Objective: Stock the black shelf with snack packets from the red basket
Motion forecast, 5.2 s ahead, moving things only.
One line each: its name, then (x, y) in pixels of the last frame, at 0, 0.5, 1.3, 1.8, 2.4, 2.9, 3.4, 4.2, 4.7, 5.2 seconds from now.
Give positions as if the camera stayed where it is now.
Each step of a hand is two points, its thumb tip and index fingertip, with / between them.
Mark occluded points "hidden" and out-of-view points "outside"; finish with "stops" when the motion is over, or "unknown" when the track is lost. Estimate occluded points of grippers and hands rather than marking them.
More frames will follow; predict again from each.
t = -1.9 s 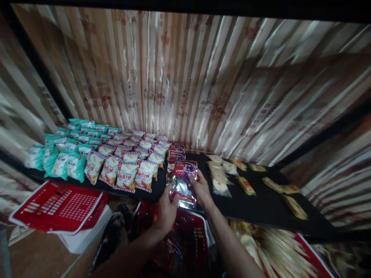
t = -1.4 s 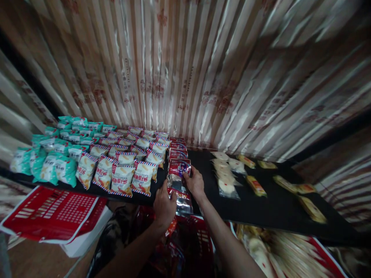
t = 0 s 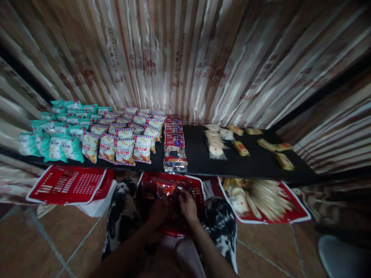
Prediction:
red and silver snack packet: hidden hidden (188, 221) (177, 216) (189, 204) (185, 175) (193, 143) (175, 151) (174, 152) (175, 154)
left hand: (165, 205)/(168, 206) (164, 214)/(167, 209) (177, 221)/(172, 221) (164, 210)/(163, 215) (180, 203)/(179, 207) (177, 180)/(177, 184) (179, 160)/(177, 148) (168, 163)/(169, 154) (166, 163)/(163, 154) (164, 209)/(166, 206)
right hand: (182, 196)/(181, 191) (180, 205)/(177, 205) (203, 210)/(201, 192) (191, 207)/(186, 207) (197, 182)/(187, 181) (189, 176)/(186, 172) (195, 146)/(197, 141) (179, 152)/(181, 146) (187, 151)/(188, 146) unknown

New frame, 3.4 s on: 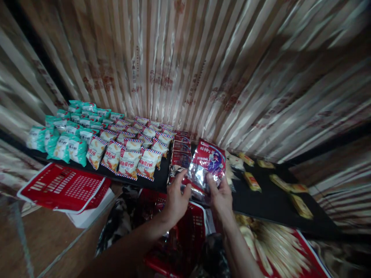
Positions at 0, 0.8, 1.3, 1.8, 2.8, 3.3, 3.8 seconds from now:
red and silver snack packet: (205, 170) (181, 172) (182, 174) stops
red and silver snack packet: hidden hidden hidden hidden (170, 237) (173, 255) (203, 213)
left hand: (187, 186)/(186, 171) (172, 185)/(175, 175) (170, 185)/(169, 173) (159, 237)/(162, 233) (164, 229)/(165, 231) outside/(164, 257) (191, 226)/(190, 220)
right hand: (207, 175)/(208, 168) (186, 174)/(188, 168) (195, 176)/(196, 170) unknown

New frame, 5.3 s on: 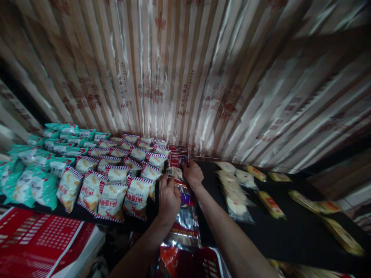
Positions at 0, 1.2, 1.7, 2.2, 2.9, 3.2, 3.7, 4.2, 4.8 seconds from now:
red and silver snack packet: hidden hidden hidden hidden outside outside outside (214, 225) (182, 168)
left hand: (174, 187)/(175, 177) outside outside outside outside outside outside (189, 235)/(184, 206) (179, 195)/(183, 184)
right hand: (184, 164)/(186, 163) (217, 255)/(211, 245) outside outside outside outside outside (216, 203)/(216, 196) (186, 161)/(188, 160)

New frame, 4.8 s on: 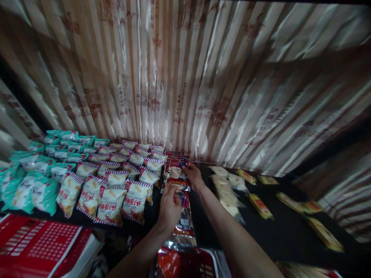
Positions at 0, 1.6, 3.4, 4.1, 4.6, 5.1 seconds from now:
red and silver snack packet: (177, 171) (173, 163) (173, 170) (173, 170) hidden hidden
red and silver snack packet: hidden hidden outside (206, 242) (179, 176) (173, 173)
left hand: (175, 197)/(179, 186) (177, 183)/(180, 175) unknown
right hand: (182, 165)/(183, 164) (178, 160)/(179, 157) outside (215, 249)/(215, 225) (183, 174)/(187, 166) (181, 172)/(182, 166)

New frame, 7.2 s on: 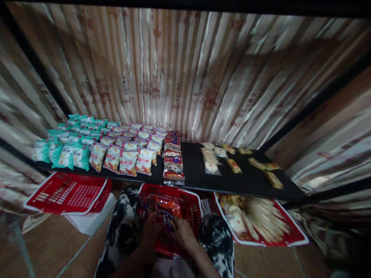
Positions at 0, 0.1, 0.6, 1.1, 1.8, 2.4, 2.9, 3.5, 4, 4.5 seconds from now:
red and silver snack packet: (166, 224) (169, 224) (181, 194) (184, 163) (174, 157) stops
left hand: (161, 223)/(163, 216) (163, 221)/(164, 213) (173, 201)/(174, 201) (174, 169)/(171, 160) (167, 160)/(168, 155) (169, 161)/(168, 157) (168, 168)/(165, 161) (177, 153)/(174, 147) stops
right hand: (172, 222)/(169, 224) (173, 215)/(171, 220) (184, 192)/(185, 185) (185, 155)/(189, 150) (178, 150)/(179, 146) (176, 152)/(176, 146) (192, 162)/(191, 160) (190, 153)/(186, 152) (184, 152)/(178, 152) unknown

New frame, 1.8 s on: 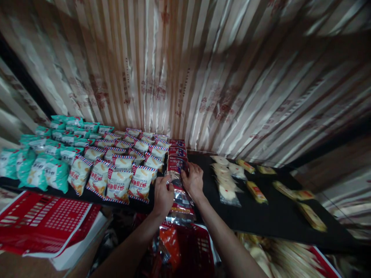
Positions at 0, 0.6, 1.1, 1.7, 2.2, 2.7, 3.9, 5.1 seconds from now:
left hand: (169, 184)/(171, 177) (172, 186)/(170, 179) (170, 199)/(166, 187) (183, 175)/(178, 165) (182, 174)/(177, 164) (182, 175)/(177, 164) (183, 177)/(178, 166) (130, 277)/(138, 263)
right hand: (184, 170)/(186, 163) (182, 172)/(182, 163) (204, 193)/(202, 185) (200, 176)/(193, 170) (192, 173)/(183, 171) unknown

